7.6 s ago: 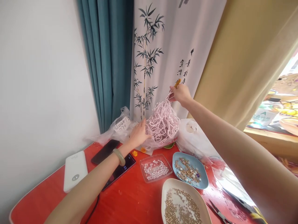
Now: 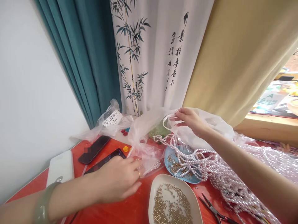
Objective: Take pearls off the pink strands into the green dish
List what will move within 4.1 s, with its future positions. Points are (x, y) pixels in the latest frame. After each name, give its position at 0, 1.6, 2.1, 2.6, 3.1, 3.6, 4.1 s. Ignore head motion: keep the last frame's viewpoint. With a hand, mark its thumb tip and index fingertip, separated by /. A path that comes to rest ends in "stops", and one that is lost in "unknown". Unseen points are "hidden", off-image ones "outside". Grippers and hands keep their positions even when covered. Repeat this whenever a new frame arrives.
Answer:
bunch of pink pearl strands: (242, 175) (251, 172) (246, 175) (266, 181) stops
translucent plastic bag: (147, 137) (145, 129) (146, 129) (146, 129) (150, 133) (152, 133) (149, 133)
left hand: (137, 181)/(140, 173) (135, 156)/(132, 155) unknown
right hand: (176, 113)/(175, 116) (159, 149)/(157, 148) (181, 135)/(179, 135) (163, 149)/(159, 146) (135, 174)/(135, 163) (136, 187)/(138, 171) (179, 101)/(175, 96)

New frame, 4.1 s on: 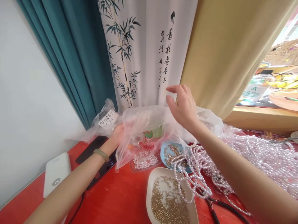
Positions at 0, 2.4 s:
translucent plastic bag: (144, 129) (155, 128)
left hand: (129, 125)/(133, 121) (127, 123)/(130, 127)
right hand: (170, 96)/(166, 92) (177, 108)/(174, 113)

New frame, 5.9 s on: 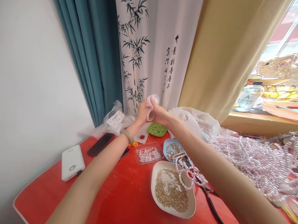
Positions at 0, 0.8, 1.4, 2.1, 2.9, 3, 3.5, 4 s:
translucent plastic bag: (153, 103) (141, 117) (149, 119) stops
clear plastic tray of loose pearls: (149, 154) (149, 154) (149, 154) (149, 154) (153, 143) (156, 138) (152, 146) (138, 154)
green dish: (158, 129) (158, 129) (158, 129) (160, 126) (154, 130) (152, 133) (141, 160) (131, 177)
left hand: (151, 106)/(151, 104) (149, 136)/(149, 136) (153, 137)/(151, 136) (151, 132)/(153, 130) (143, 137)/(144, 137) (140, 138)/(141, 139) (124, 170)/(128, 170) (114, 196)/(120, 192)
right hand: (152, 100)/(150, 105) (140, 115)/(142, 114) (150, 111)/(152, 109) (160, 138)/(161, 140) (162, 133)/(163, 141) (166, 130)/(167, 138) (162, 133)/(162, 135) (148, 145)/(143, 141)

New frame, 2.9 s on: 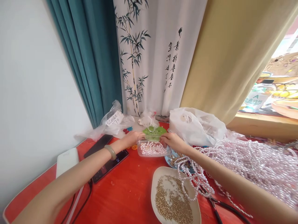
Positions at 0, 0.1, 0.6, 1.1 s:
clear plastic tray of loose pearls: (153, 147) (157, 142) (152, 151) (134, 164)
green dish: (154, 133) (153, 137) (142, 165) (134, 182)
left hand: (143, 140)/(144, 140) (139, 141)/(141, 143) (121, 179)/(126, 177) (109, 210)/(116, 204)
right hand: (163, 137)/(163, 145) (168, 133)/(168, 142) (163, 137)/(163, 138) (147, 153)/(142, 148)

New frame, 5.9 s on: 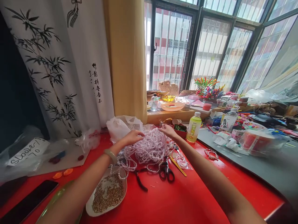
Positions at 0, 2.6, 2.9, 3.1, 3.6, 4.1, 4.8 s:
bunch of pink pearl strands: (147, 147) (57, 140) (60, 140) (55, 141) (62, 140) (62, 139) (64, 135)

